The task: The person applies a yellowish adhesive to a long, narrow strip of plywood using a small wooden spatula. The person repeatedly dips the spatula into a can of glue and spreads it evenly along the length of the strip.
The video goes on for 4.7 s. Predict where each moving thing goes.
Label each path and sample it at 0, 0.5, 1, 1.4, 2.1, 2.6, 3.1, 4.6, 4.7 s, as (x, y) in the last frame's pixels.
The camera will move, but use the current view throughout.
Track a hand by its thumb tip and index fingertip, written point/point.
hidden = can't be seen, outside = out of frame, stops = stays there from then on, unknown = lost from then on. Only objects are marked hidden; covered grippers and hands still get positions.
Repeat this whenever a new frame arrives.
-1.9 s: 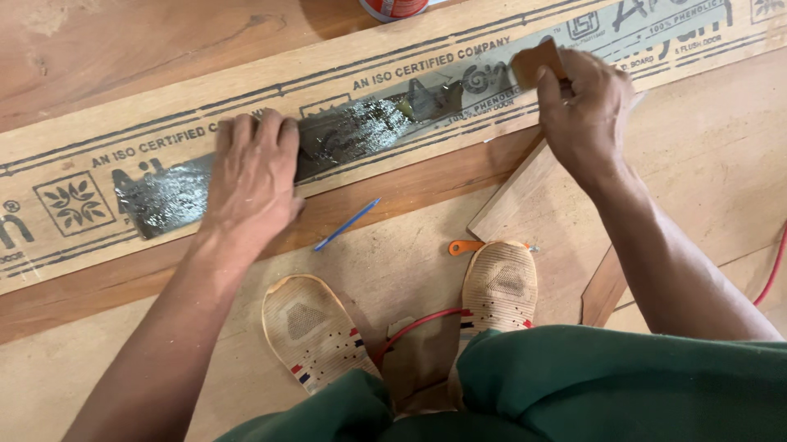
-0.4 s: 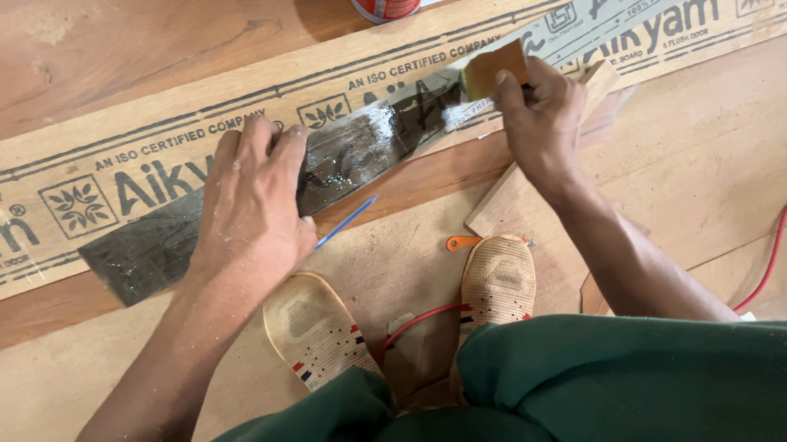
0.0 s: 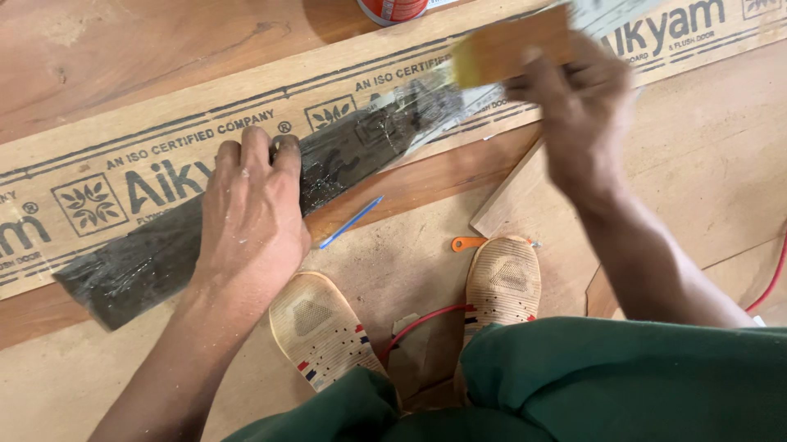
long grey laminate strip: (400, 120) (418, 117) (401, 121) (416, 117) (413, 113) (395, 121) (404, 114) (391, 120) (382, 124)
small brown wooden spatula: (510, 47) (513, 42) (565, 34) (476, 144) (529, 68) (539, 80) (536, 60) (457, 126) (444, 148)
left hand: (280, 215)/(279, 144) (309, 226)/(300, 136) (281, 224)/(278, 143) (300, 227)/(289, 137) (312, 223)/(298, 128) (287, 223)/(281, 127) (308, 220)/(290, 124) (293, 222)/(284, 123) (290, 220)/(283, 123)
right hand: (536, 61)/(518, 64) (526, 41)/(516, 51) (575, 38)/(570, 69) (488, 162)/(483, 145) (534, 73)/(528, 71) (551, 86)/(546, 79) (554, 60)/(545, 60) (471, 134)/(467, 135) (467, 150)/(462, 149)

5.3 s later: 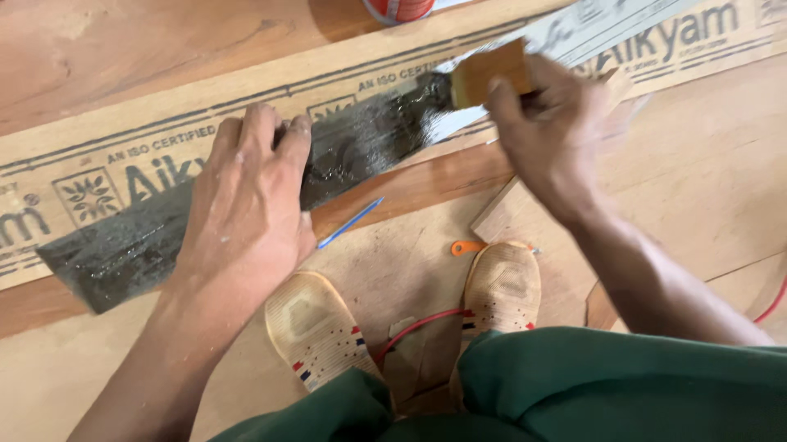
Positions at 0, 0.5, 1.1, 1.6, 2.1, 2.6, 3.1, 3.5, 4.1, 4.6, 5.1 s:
long grey laminate strip: (387, 129) (386, 137) (387, 125) (362, 124) (381, 120) outside outside outside (708, 49) (637, 54) (645, 32)
small brown wooden spatula: (491, 74) (447, 75) (581, 42) (597, 36) outside outside outside outside (681, 159) outside outside
left hand: (296, 214)/(290, 120) (290, 204)/(298, 123) (275, 209)/(280, 123) (243, 195)/(251, 114) (158, 188)/(176, 44) unknown
right hand: (503, 84)/(497, 91) (463, 88)/(454, 93) (596, 56)/(579, 44) (620, 37)/(615, 54) (723, 59)/outside (608, 141)/outside (720, 54)/outside (776, 110)/outside (642, 151)/(680, 168) outside outside

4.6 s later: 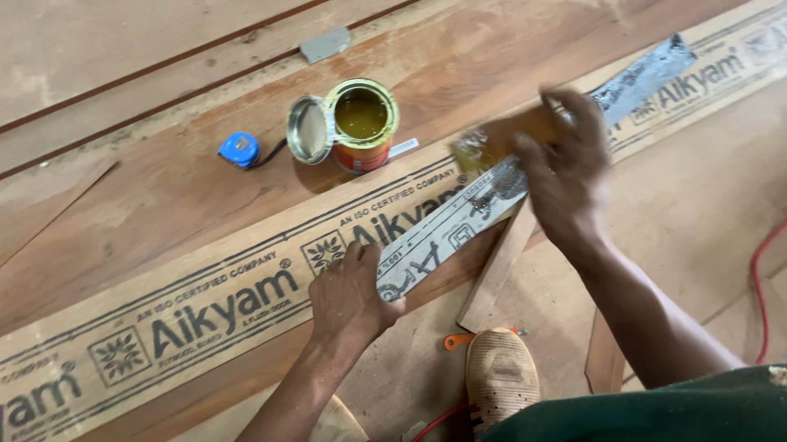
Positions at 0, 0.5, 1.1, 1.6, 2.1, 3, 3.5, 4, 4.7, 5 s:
long grey laminate strip: (523, 176) (518, 164) (524, 165) (504, 163) (510, 176) (508, 172) (501, 178) (499, 172) (481, 185) (501, 164)
small brown wooden spatula: (510, 139) (347, 124) (382, 112) (483, 177) (456, 240) (511, 182) (443, 240) (511, 183) (527, 150) (478, 166)
left hand: (395, 299)/(374, 259) (375, 316)/(333, 270) (334, 298)/(334, 291) (337, 298)/(341, 274) (350, 302)/(365, 278) (365, 317)/(370, 306) (368, 318)/(375, 290) (364, 326)/(373, 282) stops
right hand: (525, 143)/(553, 102) (355, 120)/(345, 110) (404, 89)/(404, 96) (517, 186)/(531, 185) (466, 279)/(459, 259) (512, 187)/(509, 177) (449, 238)/(450, 245) (519, 179)/(520, 186) (530, 143)/(528, 146) (484, 167)/(478, 167)

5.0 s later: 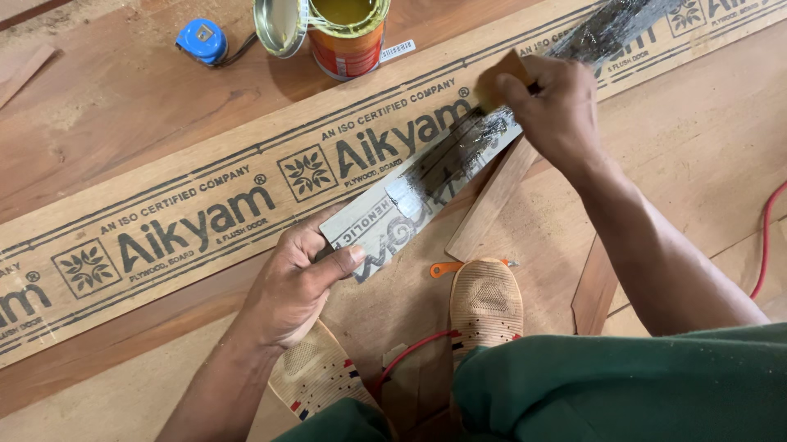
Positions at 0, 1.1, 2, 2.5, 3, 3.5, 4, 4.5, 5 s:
long grey laminate strip: (547, 64) (506, 100) (494, 106) (506, 95) (498, 101) (496, 109) (486, 102) (491, 109) (480, 115)
small brown wooden spatula: (504, 80) (508, 140) (545, 86) (487, 143) (533, 137) (566, 73) (541, 100) (400, 252) (543, 80)
left hand: (360, 253)/(374, 211) (333, 237)/(344, 213) (331, 238)/(351, 212) (325, 239)/(343, 211) (314, 227)/(329, 208) (313, 227)/(335, 202) (315, 237)/(329, 209) (311, 239)/(327, 218) (316, 241)/(339, 213)
right hand: (511, 81)/(504, 82) (522, 138)/(511, 144) (552, 86)/(548, 85) (502, 150)/(507, 128) (554, 135)/(549, 133) (572, 71)/(567, 65) (562, 101)/(547, 95) (433, 251)/(403, 244) (554, 80)/(543, 76)

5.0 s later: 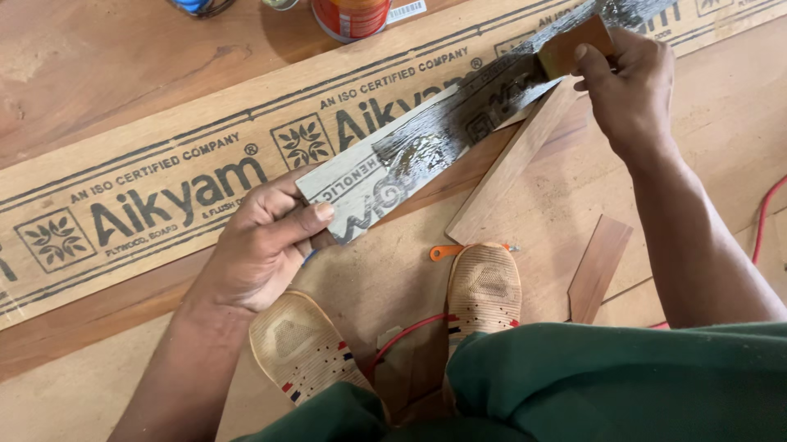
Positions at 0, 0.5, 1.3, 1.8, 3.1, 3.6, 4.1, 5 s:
long grey laminate strip: (516, 76) (539, 58) (524, 50) (514, 69) (531, 56) (529, 58) (516, 65) (521, 68)
small brown wooden spatula: (573, 48) (510, 82) (521, 67) (460, 136) (479, 107) (440, 116) (422, 241) (424, 183)
left hand: (327, 207)/(352, 178) (346, 216)/(366, 182) (344, 216)/(363, 189) (345, 221)/(363, 182) (354, 228)/(365, 208) (356, 232)/(370, 209) (341, 210)/(356, 189) (336, 186)/(367, 193)
right hand: (585, 48)/(573, 43) (520, 77)/(511, 85) (539, 64)/(523, 73) (475, 143)/(478, 141) (496, 103)/(481, 107) (454, 122)/(445, 132) (442, 241)/(424, 231) (431, 190)/(427, 184)

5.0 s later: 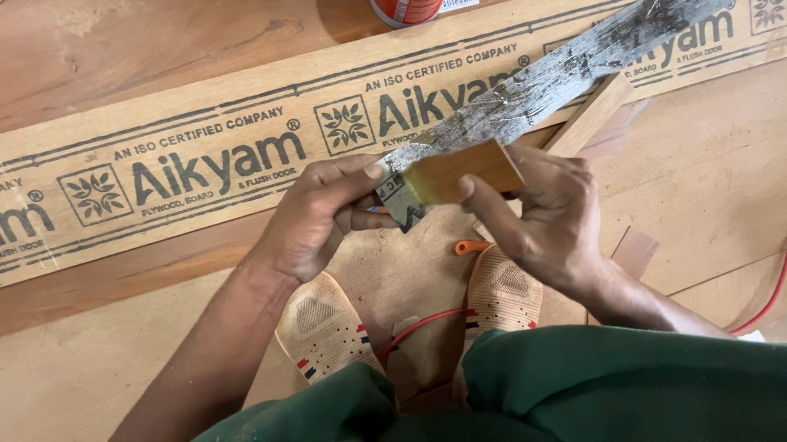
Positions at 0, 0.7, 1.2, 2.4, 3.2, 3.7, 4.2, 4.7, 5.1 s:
long grey laminate strip: (578, 64) (575, 65) (571, 67) (566, 72) (560, 75) (568, 63) (564, 59) (567, 62) (571, 49)
small brown wooden spatula: (465, 172) (496, 203) (560, 113) (435, 239) (438, 225) (499, 137) (446, 129) (428, 127) (488, 106)
left hand: (375, 167)/(403, 177) (371, 160)/(400, 171) (371, 160)/(404, 162) (366, 159)/(399, 150) (371, 164)/(397, 157) (385, 194)/(401, 160) (394, 205)/(404, 159) (395, 214)/(408, 157) (402, 213)/(408, 148)
right hand: (472, 179)/(467, 173) (511, 208)/(509, 206) (570, 117)/(563, 117) (450, 265)/(441, 249) (460, 234)/(447, 223) (505, 145)/(511, 159) (448, 134)/(442, 126) (435, 142)/(436, 127) (497, 121)/(499, 143)

